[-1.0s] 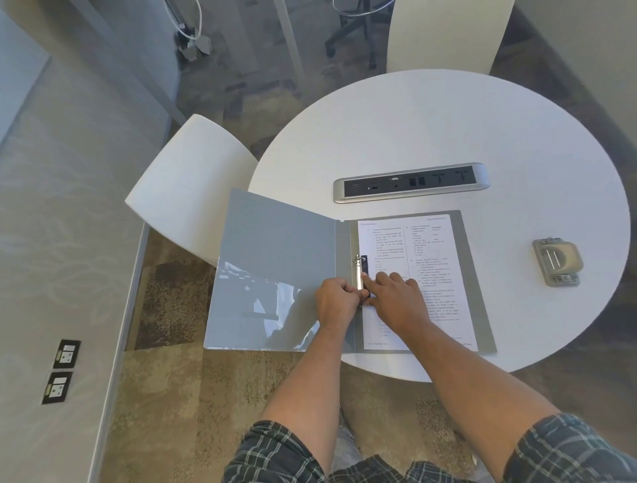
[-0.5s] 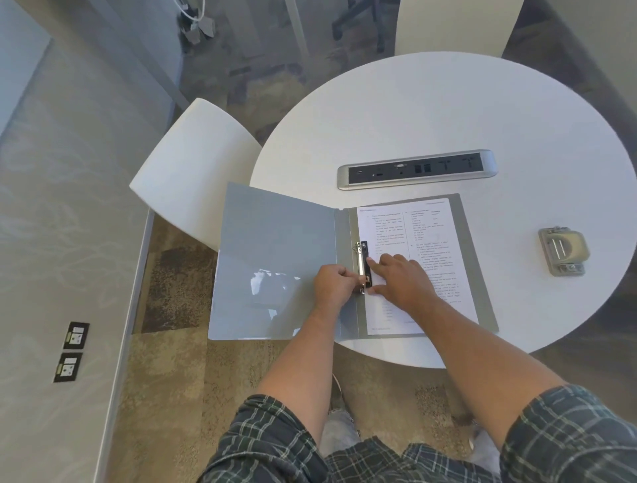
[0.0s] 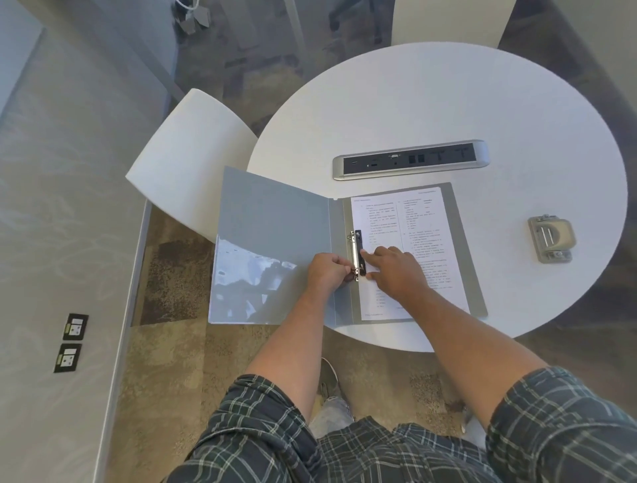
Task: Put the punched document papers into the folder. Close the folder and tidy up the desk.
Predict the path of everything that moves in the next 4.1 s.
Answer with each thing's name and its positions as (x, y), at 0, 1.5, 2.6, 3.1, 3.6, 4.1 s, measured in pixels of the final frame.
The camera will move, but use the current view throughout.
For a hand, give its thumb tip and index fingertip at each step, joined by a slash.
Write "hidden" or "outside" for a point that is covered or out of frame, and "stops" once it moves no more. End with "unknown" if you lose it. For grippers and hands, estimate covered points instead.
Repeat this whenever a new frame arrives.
grey document folder: (346, 254) (378, 260) (414, 255) (412, 257) (411, 257) (430, 243)
left hand: (344, 274)/(352, 272) (347, 168)/(322, 204) (389, 290)/(364, 253) (389, 288)/(366, 252) (389, 291)/(367, 287) (388, 274)/(375, 264)
right hand: (369, 272)/(365, 248) (379, 247)/(376, 240) (467, 273)/(485, 270) (459, 290)/(463, 261) (459, 297)/(464, 260) (474, 279)/(494, 271)

